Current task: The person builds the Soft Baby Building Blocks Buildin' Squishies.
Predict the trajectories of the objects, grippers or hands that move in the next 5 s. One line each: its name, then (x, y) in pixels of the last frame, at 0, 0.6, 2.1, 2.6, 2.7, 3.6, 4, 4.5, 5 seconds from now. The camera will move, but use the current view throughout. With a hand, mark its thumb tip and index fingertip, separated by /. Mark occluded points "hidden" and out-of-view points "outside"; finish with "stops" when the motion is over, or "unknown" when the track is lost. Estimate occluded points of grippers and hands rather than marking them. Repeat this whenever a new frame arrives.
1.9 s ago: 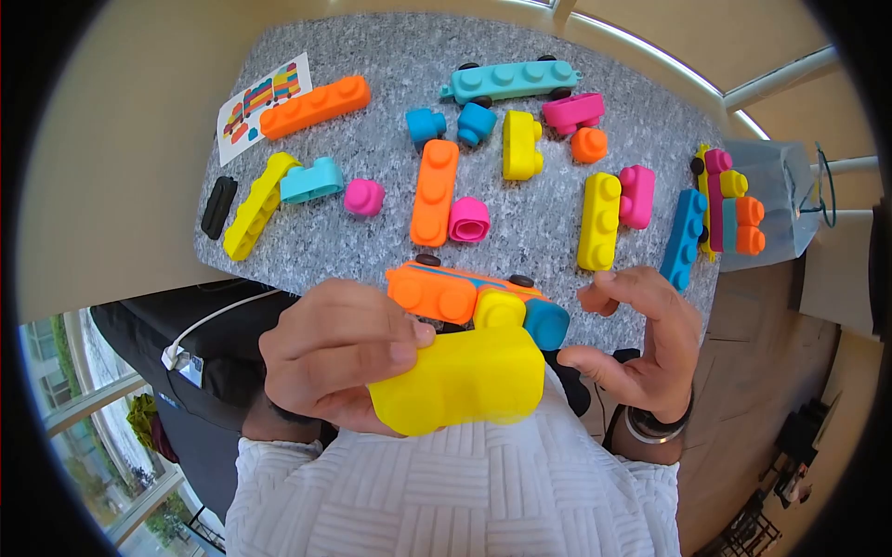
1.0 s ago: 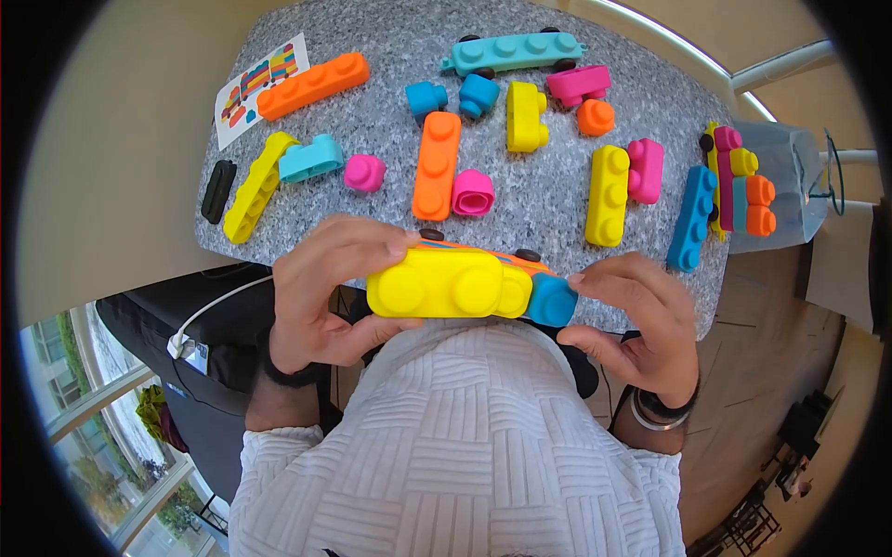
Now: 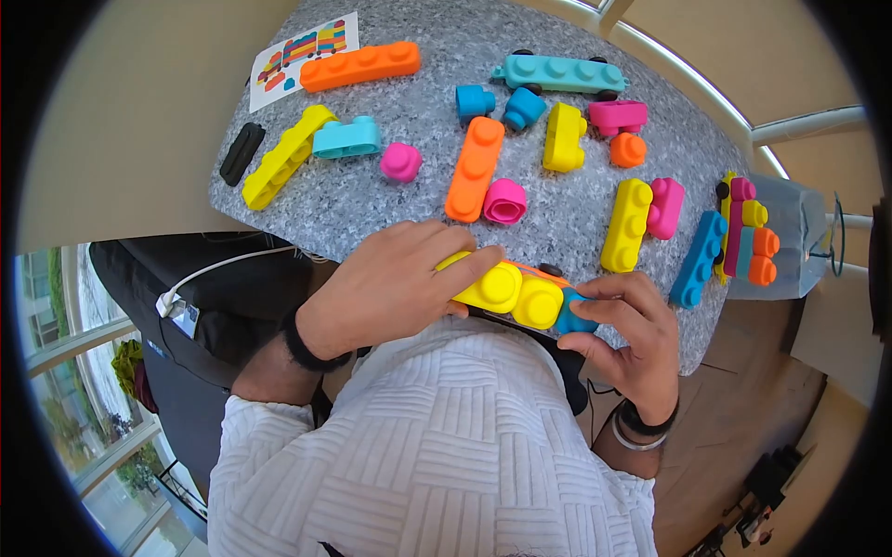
block car with orange wheeled base: (537, 292) (527, 292) hidden (530, 272) (526, 270) (514, 267) (523, 272) stops
long yellow four-stud block: (287, 156) (287, 156) (507, 293) (510, 296) (510, 296) (503, 294) (540, 300) (534, 308) (533, 304)
light blue two-stud block: (346, 138) (346, 138) (346, 138) (346, 138) (346, 138) (345, 144) (497, 317) (475, 301) (472, 296)
pink single-stud block: (505, 202) (505, 202) (505, 202) (505, 202) (505, 202) (505, 202) (505, 202) (505, 202) (511, 226)
left hand: (453, 305)/(490, 257) (455, 334)/(495, 252) (440, 302)/(458, 264) (442, 309)/(452, 285) (437, 305)/(450, 284) (334, 166)/(334, 125) (471, 337)/(508, 307) (465, 323)/(524, 273) (457, 314)/(509, 268)
right hand: (559, 347)/(582, 306) (550, 348)/(575, 300) (576, 341)/(599, 299) (578, 338)/(596, 310) (575, 337)/(595, 311) (563, 336)/(593, 313) (550, 334)/(574, 304) (554, 316)/(561, 272) (523, 239)/(513, 195)

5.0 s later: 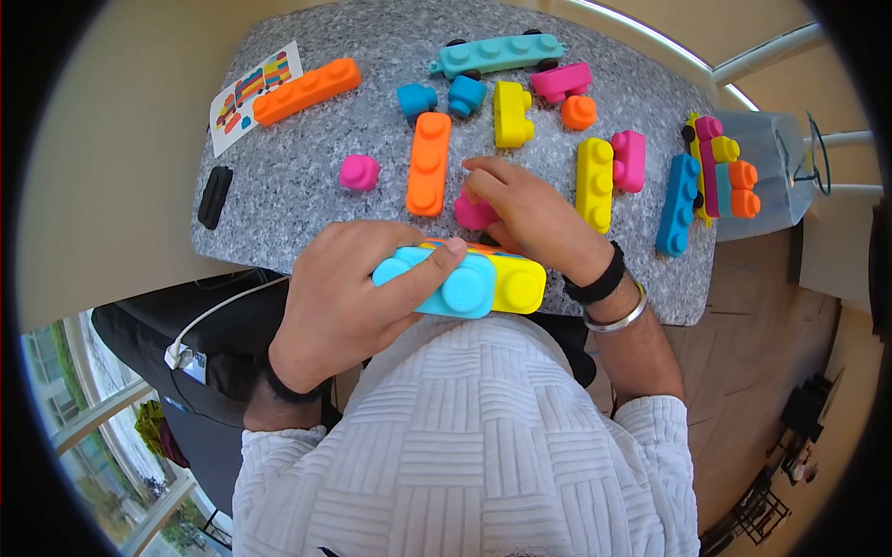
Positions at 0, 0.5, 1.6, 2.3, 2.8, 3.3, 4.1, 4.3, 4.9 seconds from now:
block car with orange wheeled base: (481, 249) (486, 249) (490, 249) (606, 240) (707, 285) (695, 213) (685, 182) (689, 189) (689, 189)
yellow two-stud block: hidden hidden hidden hidden (726, 261) (715, 174) (709, 164) stops
long yellow four-stud block: (507, 281) (512, 281) (504, 257) (605, 225) (739, 278) (732, 199) stops
light blue two-stud block: (435, 283) (447, 280) (464, 285) (678, 280) (766, 279) (758, 196) stops
pink single-stud block: (474, 210) (580, 292) (554, 298) (735, 335) (769, 331) (764, 252) stops
left hand: (430, 304)/(464, 247) (437, 292)/(477, 244) (456, 306)/(487, 265) (435, 288)/(402, 237) (442, 279)/(434, 220) (439, 278)/(432, 217) (424, 273)/(416, 247) (413, 271)/(410, 249) (440, 251)/(441, 225)
right hand: (489, 221)/(468, 180) (560, 352)/(568, 240) (517, 298)/(515, 249) (643, 285)/(666, 257) (708, 312)/(725, 303) (687, 235)/(707, 233) (666, 226)/(682, 225) (653, 206)/(677, 181) (634, 220)/(657, 205)

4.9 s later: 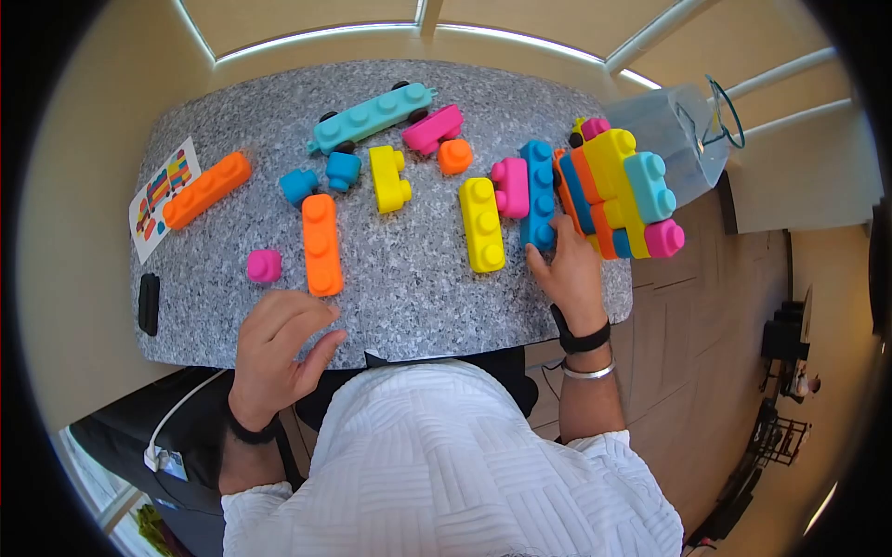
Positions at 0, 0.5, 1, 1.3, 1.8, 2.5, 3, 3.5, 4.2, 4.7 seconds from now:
light blue wheeled base: (371, 117) (371, 117) (371, 117) (371, 117) (371, 117) (371, 117) (371, 117) (385, 109) (412, 314) (404, 312)
left hand: (339, 332)/(330, 312) (349, 344)/(341, 321) (345, 334)/(336, 307) (346, 333)/(336, 304) (345, 330)/(333, 297) (341, 331)/(324, 288) (346, 164)/(355, 109) (362, 142)/(353, 108) (373, 345)/(381, 298) (247, 226)/(225, 178)

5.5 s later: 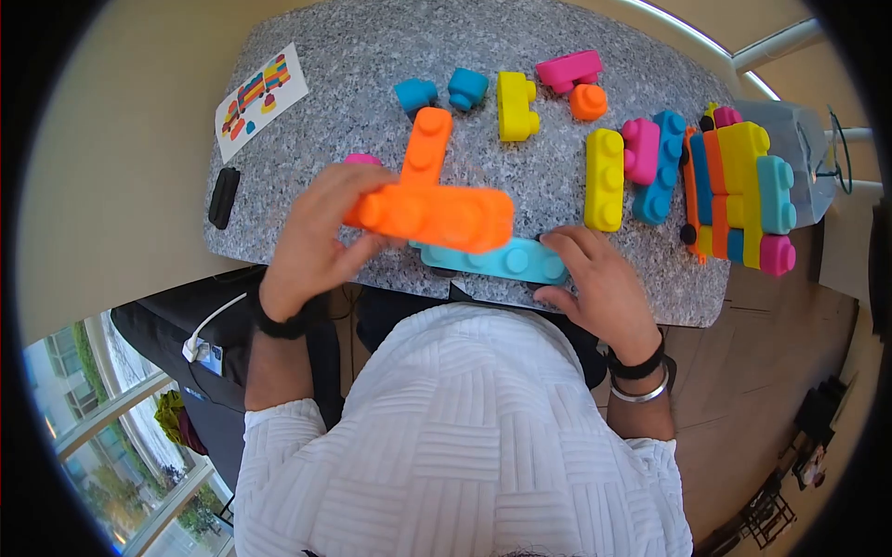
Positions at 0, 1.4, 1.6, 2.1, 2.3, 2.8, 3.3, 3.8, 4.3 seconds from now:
light blue wheeled base: (495, 259) (473, 226) (473, 220) (475, 217) (477, 217) (484, 220) (479, 221) (506, 232) hidden
long orange four-stud block: (429, 216) (475, 246) (475, 240) (477, 239) (478, 240) (485, 241) (480, 242) (488, 246) (457, 244)
blue single-stud block: (415, 95) (415, 95) (415, 95) (402, 112) (390, 121) (415, 242) (413, 244) (426, 247) (427, 246)
yellow three-stud block: (604, 180) (604, 180) (604, 180) (604, 180) (604, 180) (604, 180) (604, 180) (604, 175) (514, 242)
left hand: (385, 225)/(385, 168) (418, 246)/(421, 195) (381, 172)/(385, 127) (401, 127)/(400, 98) (407, 137)/(407, 83) (414, 263)/(421, 217) (404, 265)/(427, 221) (417, 266)/(437, 222) (425, 264)/(443, 218)
right hand: (545, 291)/(546, 234) (515, 281)/(529, 221) (516, 276)/(533, 217) (521, 277)/(535, 218) (522, 276)/(536, 218) (526, 276)/(538, 218) (519, 271)/(532, 217) (592, 197)/(619, 167) (548, 281)/(505, 235)

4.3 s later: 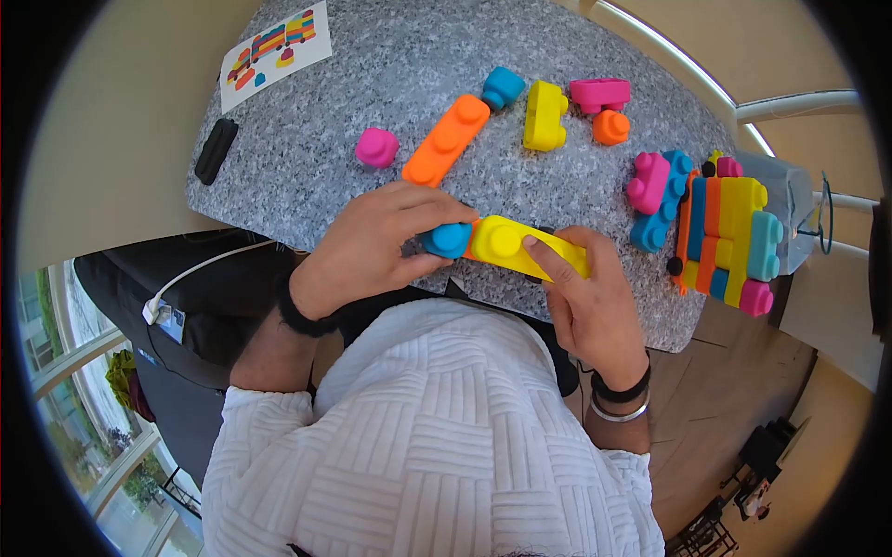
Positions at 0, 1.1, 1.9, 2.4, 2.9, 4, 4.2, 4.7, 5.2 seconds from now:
light blue wheeled base: hidden (502, 225) (474, 213) (487, 216) (487, 216) (531, 228) (539, 230) (542, 234) hidden
yellow three-stud block: (530, 249) (531, 256) (511, 249) (502, 248) (502, 248) (516, 230) (517, 233) (526, 242) hidden
pink two-stud block: (648, 182) (639, 188) (562, 267) (564, 266) (564, 266) (544, 265) (557, 266) (564, 269) hidden
pink two-stud block: (599, 95) (599, 95) (599, 95) (599, 95) (597, 109) (480, 245) (483, 244) (481, 243) (430, 233)
long blue four-stud block: (663, 202) (663, 202) (663, 202) (663, 202) (663, 202) (663, 202) (663, 202) (668, 191) (542, 260)
left hand: (438, 257)/(468, 213) (414, 252)/(436, 190) (436, 263)/(462, 213) (413, 258)/(431, 204) (388, 266)/(395, 222) (461, 260)/(502, 211) (455, 254)/(497, 210) (477, 278)/(488, 196) (460, 264)/(475, 166)
right hand: (554, 292)/(528, 242) (632, 216)/(644, 186) (546, 298)/(562, 238) (608, 154)/(620, 113) (596, 122)/(580, 82) (524, 295)/(547, 228) (604, 235)/(643, 188) (665, 222)/(693, 185) (577, 302)/(557, 270)

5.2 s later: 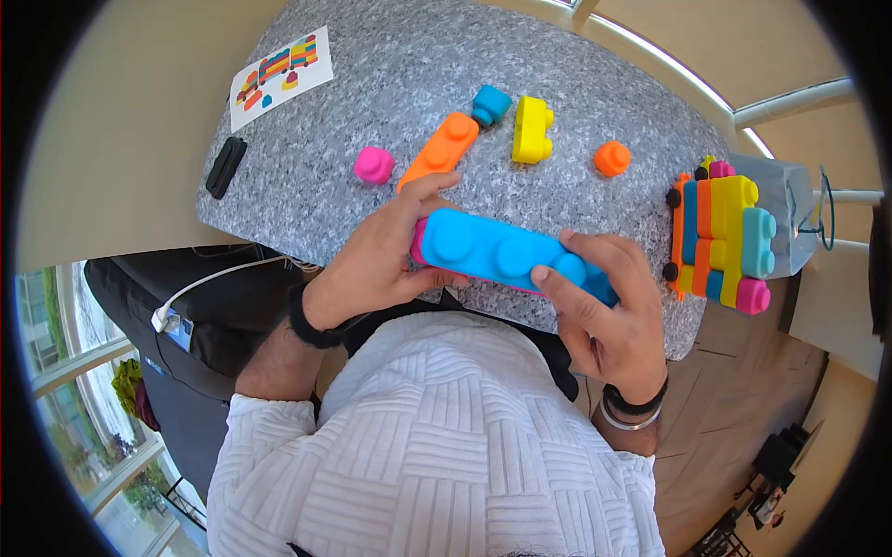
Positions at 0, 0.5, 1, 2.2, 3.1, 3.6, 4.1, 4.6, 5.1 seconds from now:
light blue wheeled base: hidden hidden hidden hidden hidden (609, 188) (602, 122) (557, 104) (564, 106)
long orange four-stud block: hidden hidden hidden hidden hidden (619, 184) (612, 114) (559, 96) (571, 97)
blue single-stud block: hidden hidden hidden hidden hidden (624, 128) (591, 73) (534, 61) (536, 61)
yellow three-stud block: hidden hidden hidden hidden hidden (636, 198) (636, 121) (592, 96) (599, 97)
pink two-stud block: hidden hidden hidden hidden hidden (654, 195) (656, 120) (615, 89) (628, 96)
pink two-stud block: (420, 241) hidden hidden hidden hidden (643, 140) (617, 77) (562, 58) (565, 62)
long blue four-stud block: (513, 256) (498, 254) (497, 259) (545, 280) (528, 267) (676, 161) (648, 79) (594, 55) (613, 60)
orange single-stud block: (612, 159) (612, 159) (612, 159) (449, 248) (467, 251) (685, 110) (640, 36) (576, 13) (574, 13)
left hand: (449, 271)/(459, 177) (460, 277)/(461, 176) (447, 284)/(469, 236) (455, 268)/(464, 190) (467, 281)/(473, 214) (447, 253)/(455, 202) (431, 241)/(438, 193) (432, 249)/(440, 205) (405, 233)/(408, 184)
right hand: (561, 303)/(534, 269) (540, 296)/(513, 269) (532, 350)/(523, 274) (453, 292)/(411, 231) (530, 299)/(539, 233) (660, 195)/(703, 171) (673, 123)/(677, 76) (635, 94)/(624, 42) (693, 162)/(736, 117)

